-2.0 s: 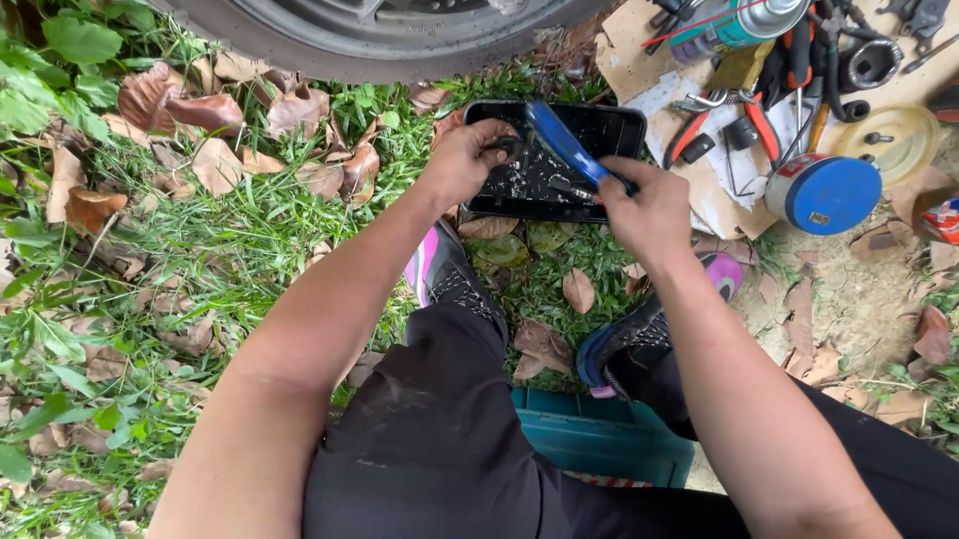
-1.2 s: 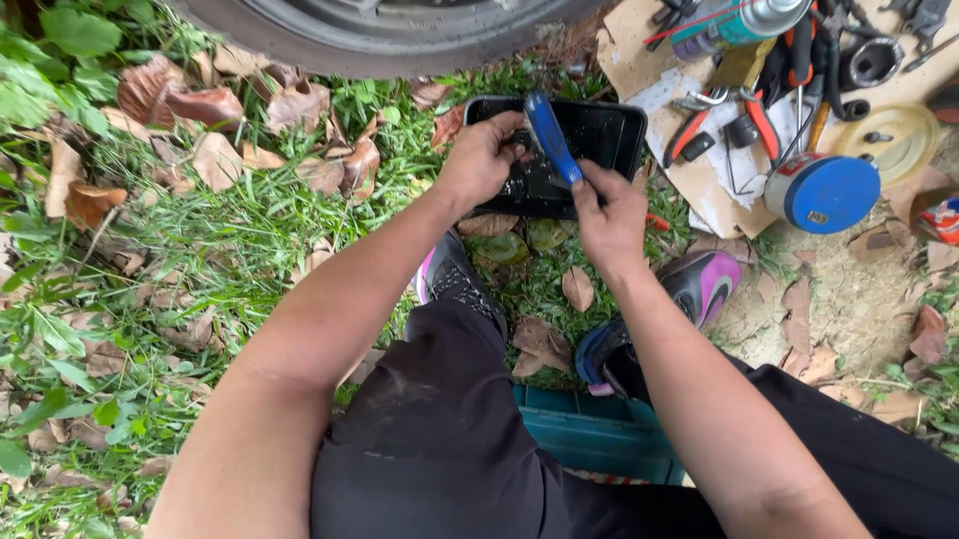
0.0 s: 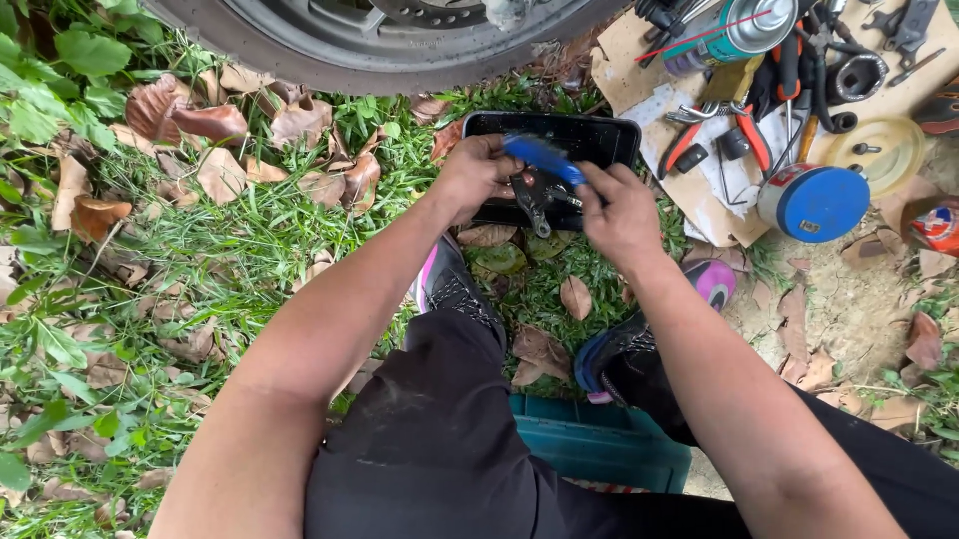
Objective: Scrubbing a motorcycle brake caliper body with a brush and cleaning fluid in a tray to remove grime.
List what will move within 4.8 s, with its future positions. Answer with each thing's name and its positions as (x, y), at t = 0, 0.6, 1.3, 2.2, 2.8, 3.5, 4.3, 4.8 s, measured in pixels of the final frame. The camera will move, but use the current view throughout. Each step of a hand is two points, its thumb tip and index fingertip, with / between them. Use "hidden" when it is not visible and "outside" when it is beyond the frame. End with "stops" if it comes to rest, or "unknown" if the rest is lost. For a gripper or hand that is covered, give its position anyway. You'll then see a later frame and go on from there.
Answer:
blue scrub brush: (545, 159) (575, 192) (539, 159) (573, 184) (517, 201) (573, 213) (560, 182) (559, 183)
dark metal brake caliper bracket: (529, 199) (506, 196) (521, 188) (514, 172) (497, 162) (494, 156) (503, 154) (516, 172)
left hand: (528, 162)/(525, 144) (509, 162)/(504, 145) (523, 168)/(508, 147) (515, 165)/(497, 138) (504, 157)/(485, 132) (493, 142)/(471, 135) (505, 139)/(487, 131) (511, 157)/(491, 143)
right hand: (581, 189)/(574, 169) (602, 215)/(604, 198) (568, 196)/(562, 176) (603, 216)/(600, 203) (558, 216)/(550, 210) (603, 241)/(598, 224) (593, 210)/(581, 191) (592, 214)/(584, 199)

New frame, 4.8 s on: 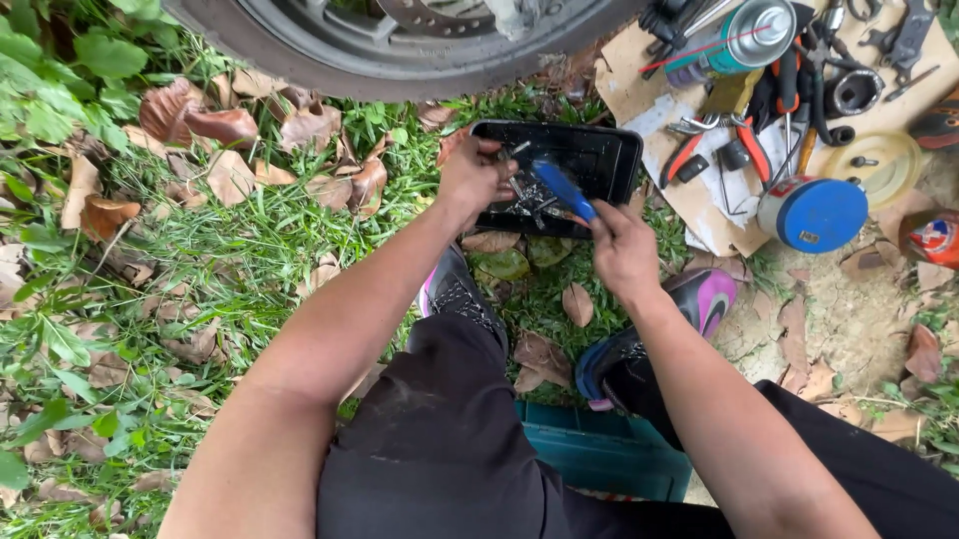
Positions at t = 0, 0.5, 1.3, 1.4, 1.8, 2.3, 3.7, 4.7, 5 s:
blue scrub brush: (563, 189) (530, 189) (581, 185) (560, 186) (558, 189) (590, 194) (526, 207) (594, 171) (582, 173)
dark metal brake caliper bracket: (521, 177) (501, 156) (549, 146) (549, 147) (557, 149) (533, 149) (509, 141) (506, 153) (513, 156)
left hand: (516, 162)/(496, 149) (504, 167)/(488, 135) (538, 152)/(560, 144) (536, 149)/(555, 141) (542, 152)/(562, 145) (516, 145)/(521, 127) (489, 133)/(469, 123) (502, 155)/(495, 119) (513, 158)/(496, 126)
right hand: (596, 219)/(588, 205) (568, 198)/(552, 194) (631, 191)/(619, 183) (607, 189)/(590, 180) (604, 192)/(585, 185) (626, 222)/(609, 210) (559, 223)/(555, 223) (609, 217)/(602, 204) (582, 224)/(575, 212)

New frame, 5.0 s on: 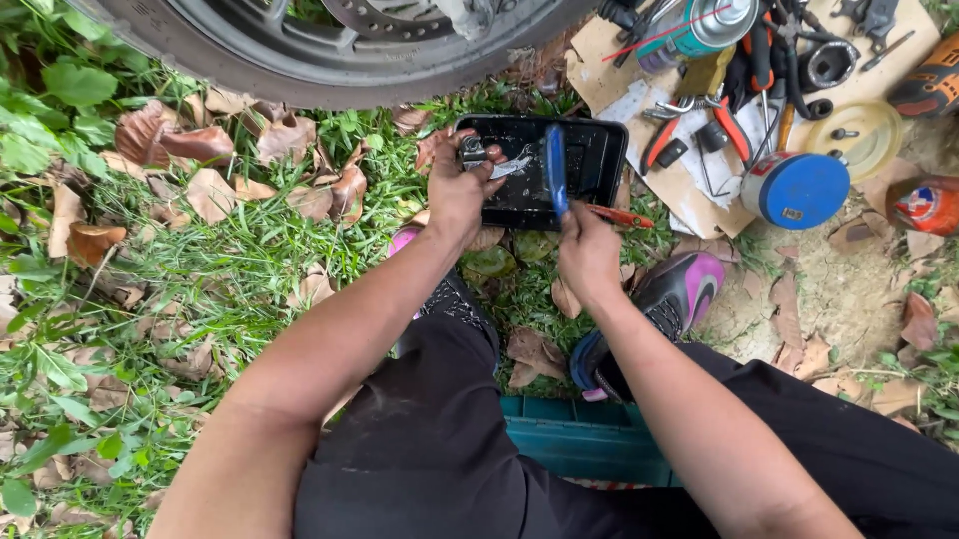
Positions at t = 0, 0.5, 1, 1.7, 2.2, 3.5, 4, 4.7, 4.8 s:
blue scrub brush: (557, 171) (516, 208) (529, 207) (542, 174) (559, 172) (580, 193) (509, 205) (564, 170) (548, 177)
dark metal brake caliper bracket: (489, 159) (470, 139) (469, 145) (486, 139) (498, 148) (475, 143) (468, 139) (489, 147) (488, 142)
left hand: (488, 162)/(468, 131) (478, 142)/(467, 116) (492, 146)/(473, 121) (479, 119)/(469, 117) (488, 130)/(483, 125) (467, 112)/(471, 122) (479, 148)/(469, 120) (483, 126)/(480, 125) (486, 122)/(485, 121)
right hand: (561, 222)/(554, 211) (551, 226)/(545, 222) (565, 225)/(564, 221) (571, 204)/(566, 191) (590, 197)/(583, 185) (611, 205)/(609, 197) (539, 202)/(532, 199) (591, 187)/(585, 180) (577, 191)/(574, 181)

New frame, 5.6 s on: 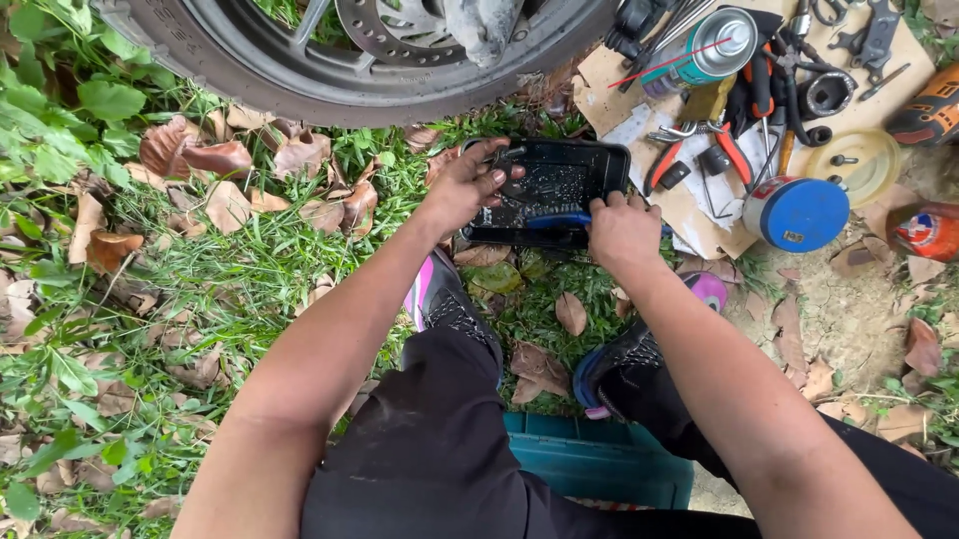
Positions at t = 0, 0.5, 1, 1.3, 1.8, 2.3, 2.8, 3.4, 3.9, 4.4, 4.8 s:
blue scrub brush: (563, 222) (535, 167) (569, 186) (579, 197) (547, 169) (570, 194) (571, 214) (584, 209) (580, 196) (558, 187) (569, 191)
dark metal brake caliper bracket: (499, 160) (511, 176) (523, 179) (526, 178) (532, 187) (528, 178) (506, 159) (510, 169) (521, 180) stops
left hand: (505, 173)/(506, 141) (526, 199)/(514, 159) (536, 198)/(528, 161) (535, 199)/(527, 161) (548, 205)/(539, 166) (548, 211)/(531, 166) (525, 187)/(509, 144) (508, 177)/(520, 146) (517, 185)/(532, 158) stops
right hand: (591, 225)/(599, 211) (567, 197)/(566, 191) (601, 207)/(601, 203) (607, 215)/(607, 213) (580, 184)/(581, 180) (596, 216)/(601, 215) (598, 224)/(608, 223) (611, 229)/(607, 229) (607, 212)/(600, 208) (586, 199)/(582, 196) (598, 202)/(594, 202)

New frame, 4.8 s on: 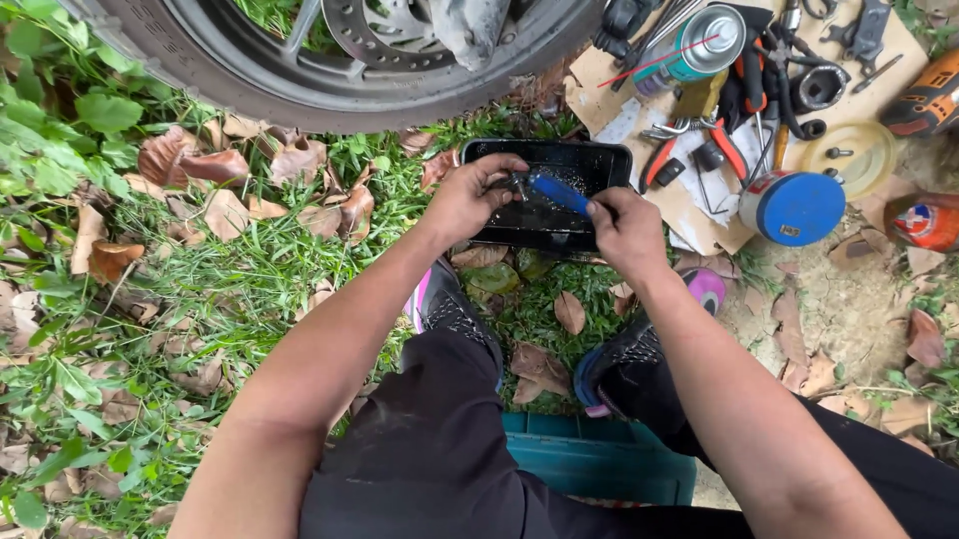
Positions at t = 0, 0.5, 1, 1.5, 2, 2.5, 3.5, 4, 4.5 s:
blue scrub brush: (562, 195) (551, 214) (543, 237) stops
dark metal brake caliper bracket: (512, 183) (505, 190) (524, 194) (517, 189) (555, 252) (557, 240) (589, 199) (596, 193) (594, 188)
teal aerosol can with red straw: (686, 51) (686, 51) (686, 51) (727, 58) outside (868, 385) (804, 354) (789, 361) (808, 347)
left hand: (509, 198)/(527, 164) (505, 185)/(513, 165) (511, 199)/(518, 154) (510, 217)/(524, 161) (538, 267)/(565, 228) (557, 231)/(585, 195) (575, 208)/(610, 185) (583, 200)/(609, 180) (586, 200)/(605, 179)
right hand: (592, 205)/(588, 204) (590, 210)/(590, 203) (693, 103)/(795, 13) (707, 84)/(786, 11) outside (790, 360)/(861, 279) (744, 343)/(796, 274) (728, 343)/(777, 300) (751, 330)/(806, 280)

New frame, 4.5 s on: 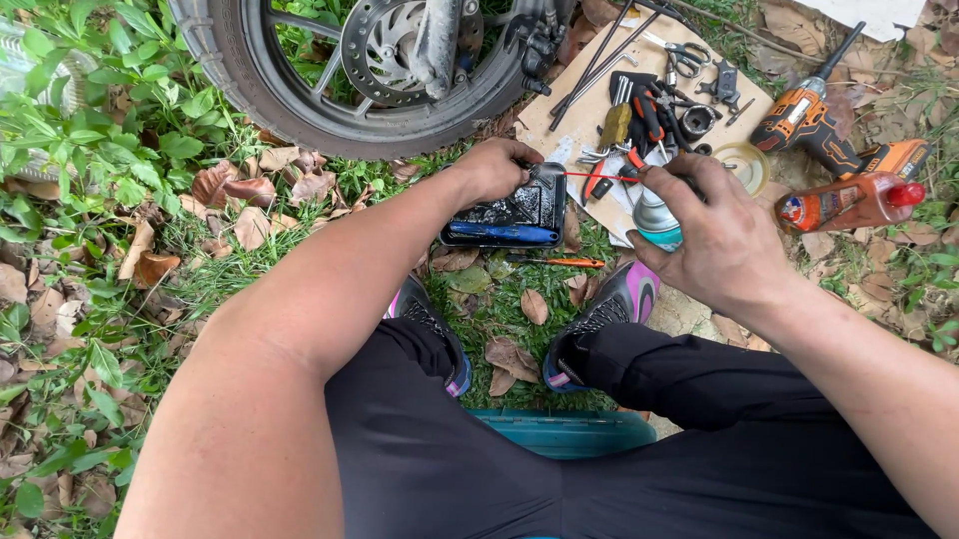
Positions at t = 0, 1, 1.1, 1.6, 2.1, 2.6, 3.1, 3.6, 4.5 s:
dark metal brake caliper bracket: (533, 172) (524, 179) (525, 175) (522, 178) (524, 170) (511, 164) (515, 164) (527, 158) (523, 189)
teal aerosol can with red straw: (662, 222) (642, 242) (641, 246) (640, 248) (641, 250) (644, 250) (646, 249) (664, 230) (900, 223)
left hand: (528, 179)/(542, 167) (532, 174)/(543, 154) (534, 165)/(539, 150) (532, 160)/(538, 145) (525, 156)/(537, 145) (502, 138)/(526, 129) (499, 144)/(527, 130) (507, 162)/(534, 142) (519, 205)/(526, 157)
right hand: (634, 230)/(649, 173) (618, 258)/(624, 198) (618, 260)/(620, 206) (621, 265)/(618, 208) (622, 263)/(622, 208) (622, 268)/(627, 211) (626, 263)/(628, 205) (635, 253)/(648, 181) (900, 205)/outside

